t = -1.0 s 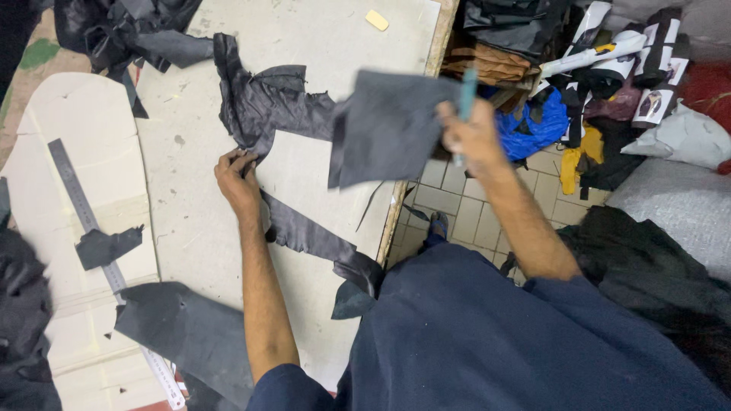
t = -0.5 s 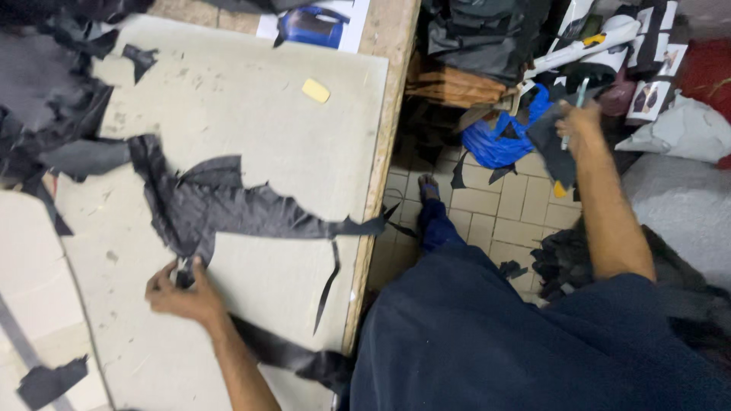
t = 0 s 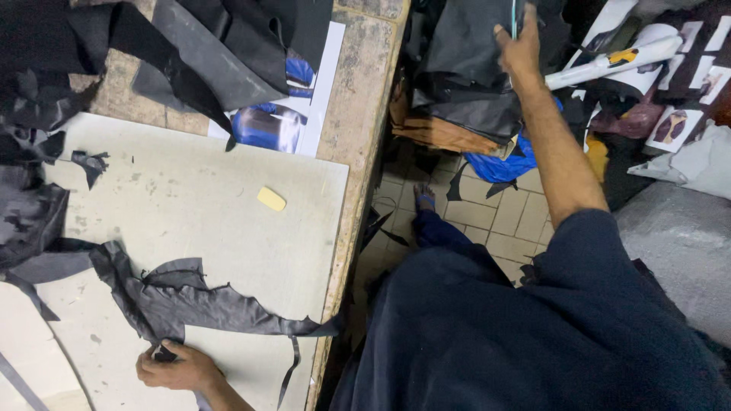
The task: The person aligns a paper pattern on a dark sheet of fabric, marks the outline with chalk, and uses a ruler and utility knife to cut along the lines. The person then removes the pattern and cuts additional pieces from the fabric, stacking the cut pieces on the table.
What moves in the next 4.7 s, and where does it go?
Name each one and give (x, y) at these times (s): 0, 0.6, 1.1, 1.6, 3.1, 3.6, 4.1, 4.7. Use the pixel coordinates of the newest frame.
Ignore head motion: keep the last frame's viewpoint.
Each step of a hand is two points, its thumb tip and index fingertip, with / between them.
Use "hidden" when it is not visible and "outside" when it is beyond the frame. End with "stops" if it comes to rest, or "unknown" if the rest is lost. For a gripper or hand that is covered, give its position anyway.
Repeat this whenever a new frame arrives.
teal utility knife: (514, 23) (461, 173) (258, 212) (269, 198) stops
large ragged black leather offcut: (177, 304) (183, 296) (181, 292) (237, 381) hidden hidden hidden hidden
forked black leather scrap: hidden hidden hidden hidden hidden (190, 313) (228, 319) hidden
wedge-shaped dark leather scrap: (51, 266) (51, 266) (51, 266) (51, 266) (51, 266) (51, 266) (51, 266) (163, 280)
left hand: (161, 337)/(149, 351) (165, 332)/(165, 346) (178, 338)/(180, 344) outside outside (270, 351)/(228, 358) (330, 328)/(291, 341) outside
right hand: (487, 17)/outside (448, 169)/(451, 156) (273, 223)/(254, 210) (291, 328)/(267, 309) unknown

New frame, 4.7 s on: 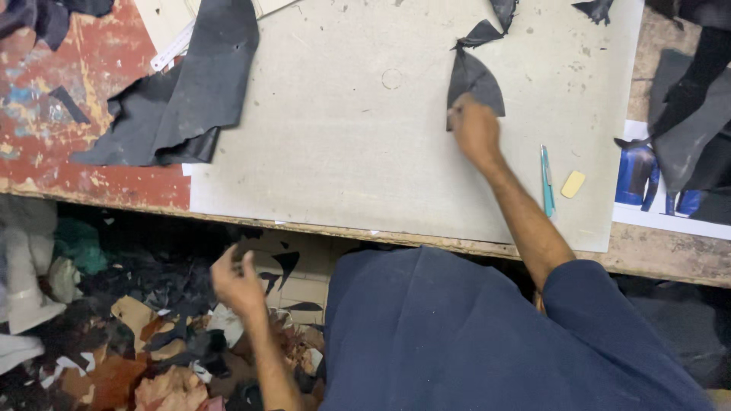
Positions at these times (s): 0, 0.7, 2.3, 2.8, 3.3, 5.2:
wedge-shaped dark leather scrap: (474, 87) (336, 198) hidden hidden hidden hidden
small jagged black leather scrap: (595, 10) (595, 10) (387, 61) hidden hidden hidden
small triangular black leather scrap: hidden hidden (438, 6) (441, 5) hidden (402, 199)
long dark leather strip: hidden hidden hidden hidden outside (266, 165)
left hand: (256, 258)/(238, 249) (325, 216)/(337, 218) (181, 177)/(106, 159) (257, 244)/(268, 243) (153, 246)/(144, 239) (61, 284)/(42, 281)
right hand: (441, 118)/(450, 109) (440, 81)/(440, 69) (383, 92)/(375, 84) (431, 27)/(443, 8) outside (426, 22)/(422, 7)

